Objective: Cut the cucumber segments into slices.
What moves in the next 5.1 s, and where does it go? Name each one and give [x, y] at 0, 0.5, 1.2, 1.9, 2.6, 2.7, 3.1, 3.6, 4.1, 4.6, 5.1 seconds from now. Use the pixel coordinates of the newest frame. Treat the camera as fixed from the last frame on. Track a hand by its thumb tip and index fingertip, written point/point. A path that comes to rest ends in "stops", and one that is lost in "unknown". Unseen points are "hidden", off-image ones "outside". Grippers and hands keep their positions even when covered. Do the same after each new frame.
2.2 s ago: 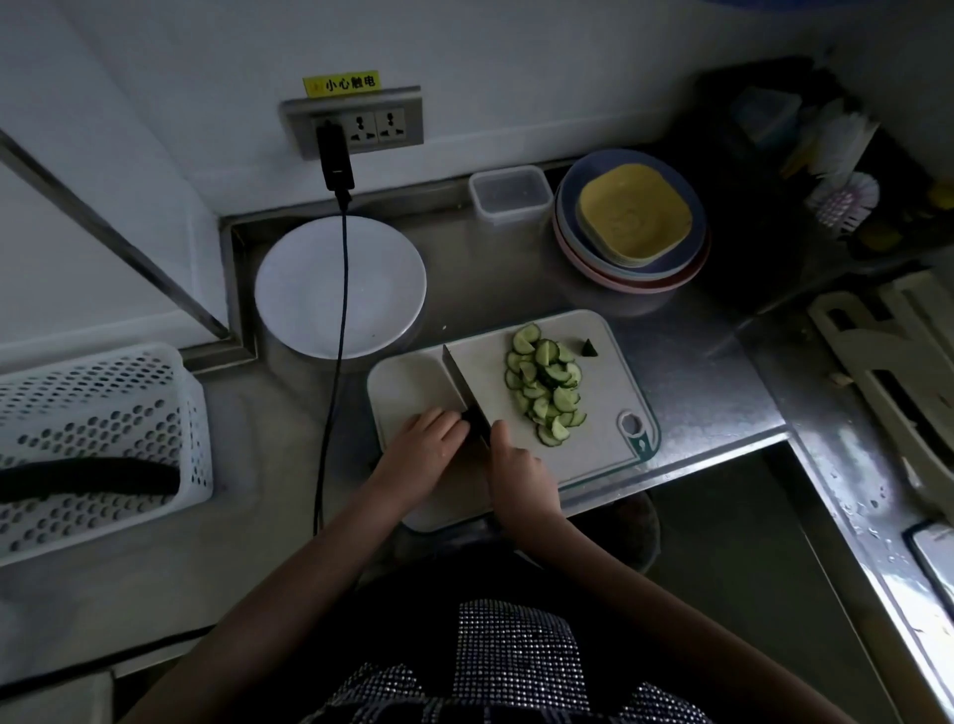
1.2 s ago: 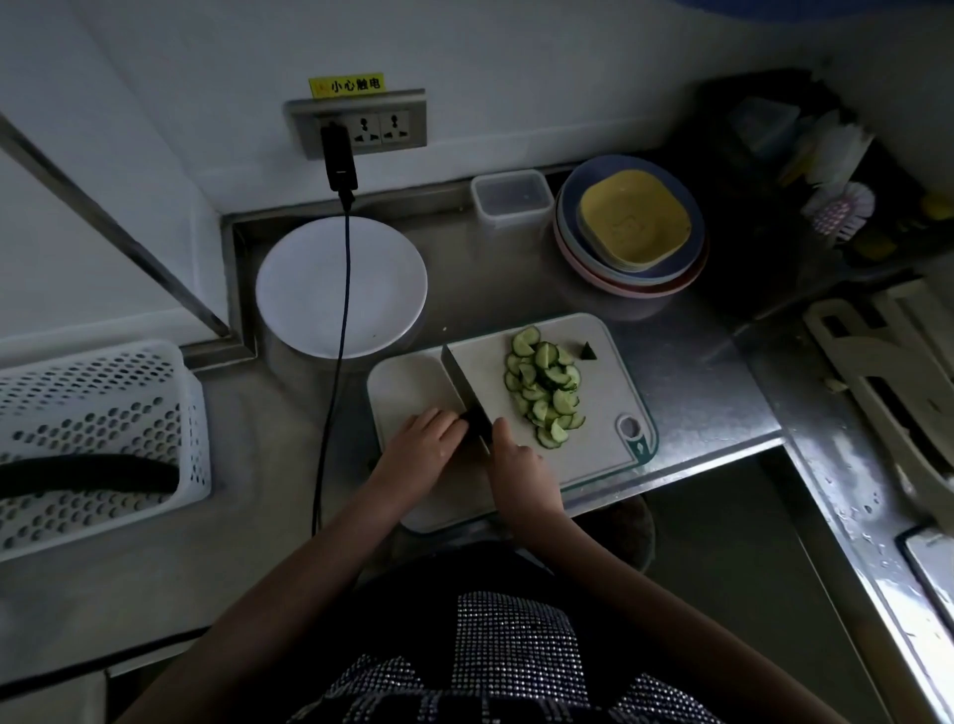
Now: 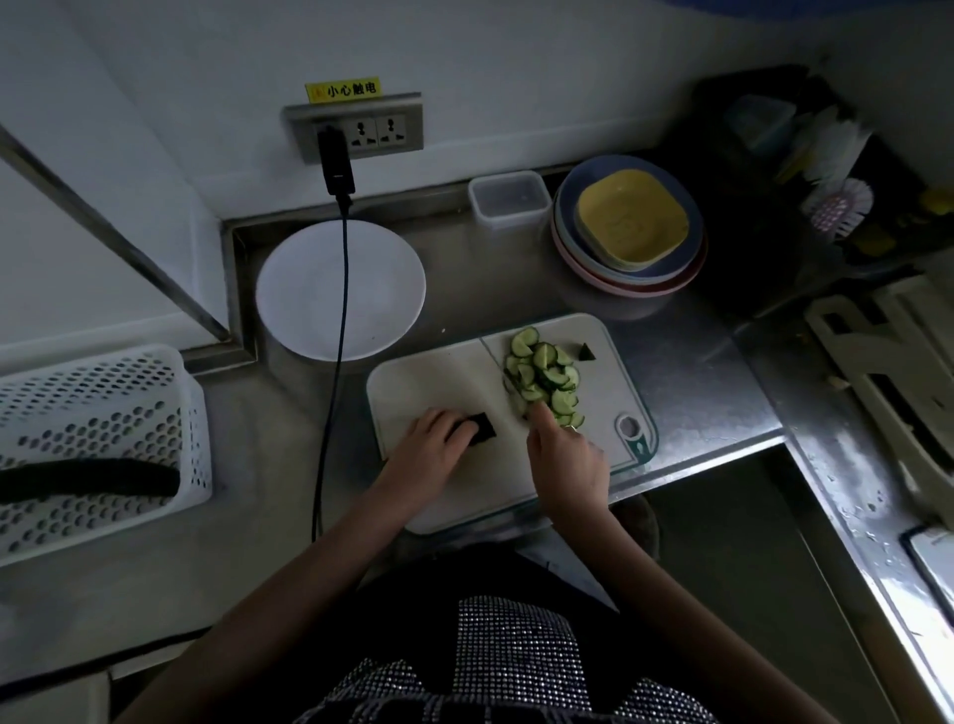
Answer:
kitchen knife with black handle: [510, 382] [533, 416] [509, 392] [490, 404] [501, 401] [504, 393] [485, 405] [497, 396] [481, 409] [503, 395] [477, 400]
short dark green cucumber segment: [462, 434] [482, 445] [462, 443] [466, 440] [464, 442] stops
left hand: [457, 449]/[470, 427] [514, 442]/[515, 407] [447, 448]/[443, 436] [470, 449]/[486, 434] [462, 451]/[474, 441] [462, 452]/[474, 441] [466, 456]/[479, 441] [459, 450]/[463, 426] [457, 451]/[460, 428] [462, 459]/[478, 439] [465, 456]/[479, 435]
right hand: [539, 429]/[535, 414] [572, 452]/[560, 416] [533, 446]/[543, 436] [509, 461]/[515, 457] [520, 460]/[521, 447] [522, 454]/[524, 447] [511, 469]/[509, 451] [528, 460]/[524, 444] [514, 469]/[508, 450] [526, 459]/[528, 452] [509, 460]/[508, 457]

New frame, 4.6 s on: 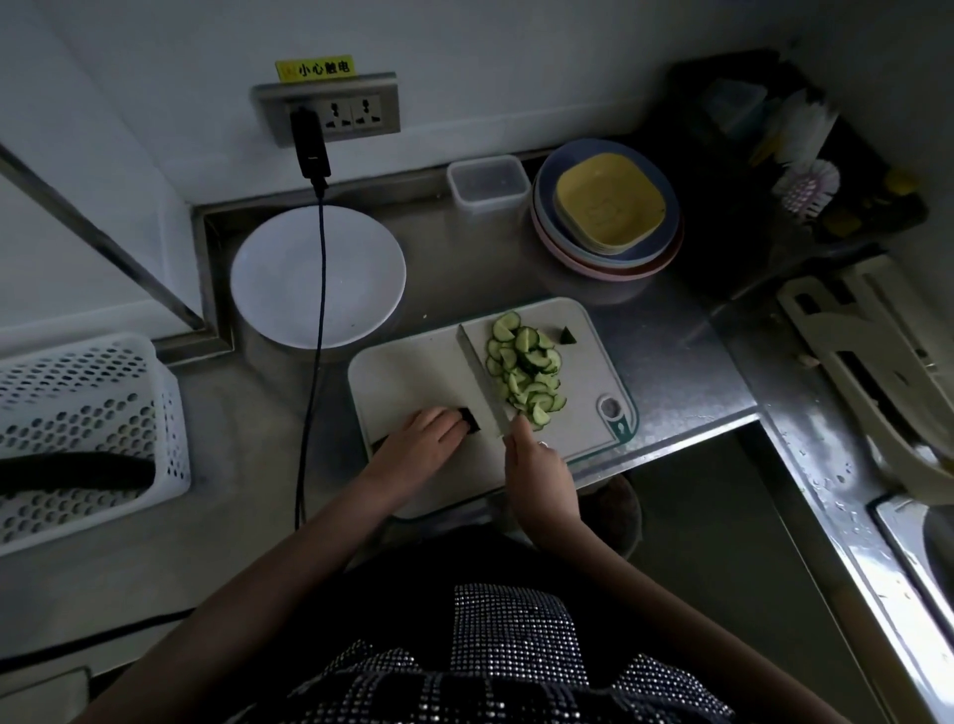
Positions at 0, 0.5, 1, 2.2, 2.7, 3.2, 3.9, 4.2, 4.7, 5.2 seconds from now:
kitchen knife with black handle: [486, 378] [459, 383] [478, 386] [477, 377] [460, 397] [475, 379] [457, 393] [471, 381] [458, 395] [465, 387]
right hand: [510, 440]/[512, 434] [493, 442]/[492, 440] [514, 446]/[505, 429] [503, 434]/[505, 438] [494, 452]/[491, 446] [498, 427]/[500, 431] [488, 444]/[485, 432] [496, 431]/[500, 436] [491, 450]/[488, 436] [495, 437]/[496, 436]

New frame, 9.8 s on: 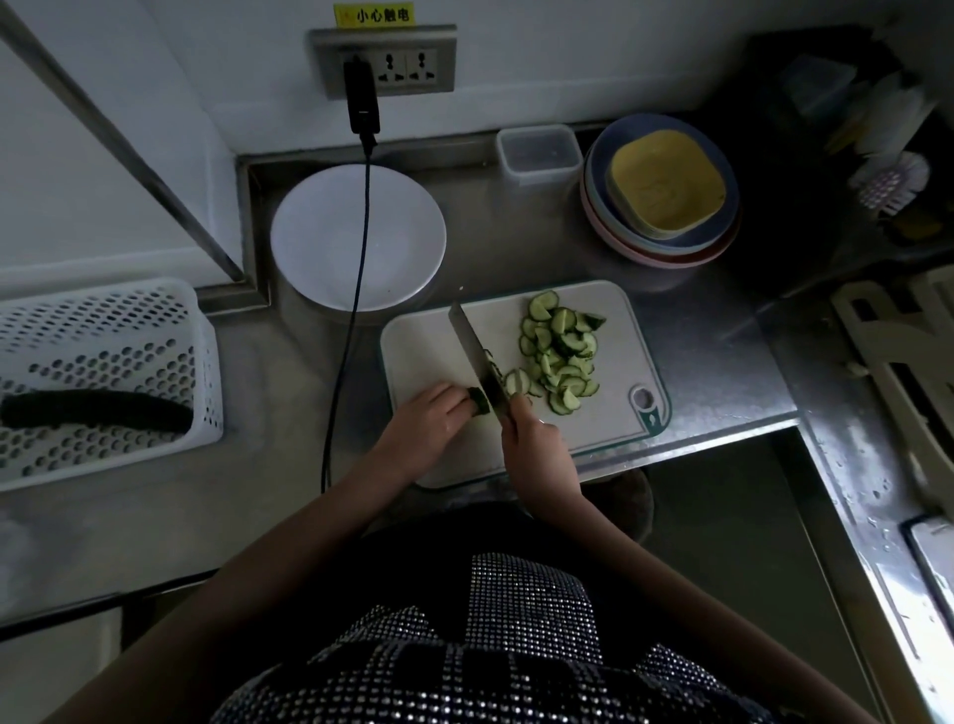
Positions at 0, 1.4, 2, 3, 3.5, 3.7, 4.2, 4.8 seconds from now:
kitchen knife with black handle: [481, 363] [518, 356] [495, 362] [492, 370] [508, 358] [500, 355] [495, 367] [492, 373]
right hand: [506, 417]/[510, 420] [538, 411]/[541, 416] [523, 423]/[526, 420] [520, 426]/[520, 421] [532, 413]/[534, 419] [525, 411]/[528, 415] [522, 422]/[526, 424] [519, 425]/[521, 425]

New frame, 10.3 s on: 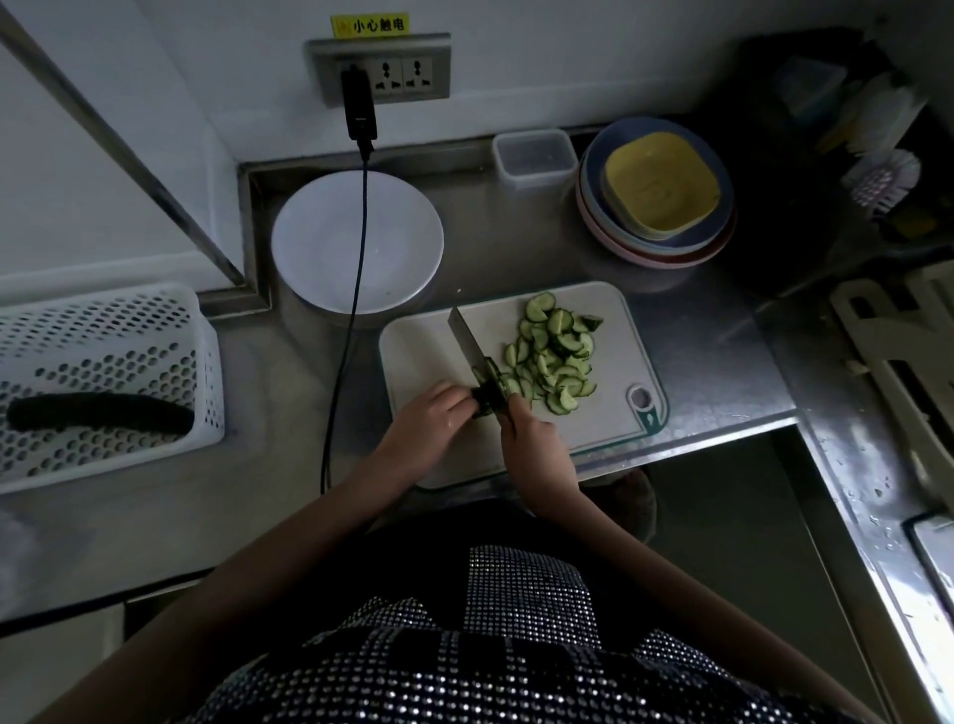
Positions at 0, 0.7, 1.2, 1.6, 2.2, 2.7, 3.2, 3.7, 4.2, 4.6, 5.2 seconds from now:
kitchen knife with black handle: [480, 364] [483, 362] [476, 365] [473, 371] [477, 365] [474, 373] [505, 359] [475, 365] [474, 373] [486, 360] [470, 375]
right hand: [504, 415]/[507, 414] [508, 413]/[512, 415] [502, 415]/[507, 416] [507, 430]/[503, 421] [500, 416]/[506, 415] [504, 425]/[503, 427] [526, 414]/[528, 419] [500, 418]/[505, 422] [503, 428]/[504, 424] [507, 415]/[512, 418] [497, 425]/[498, 424]

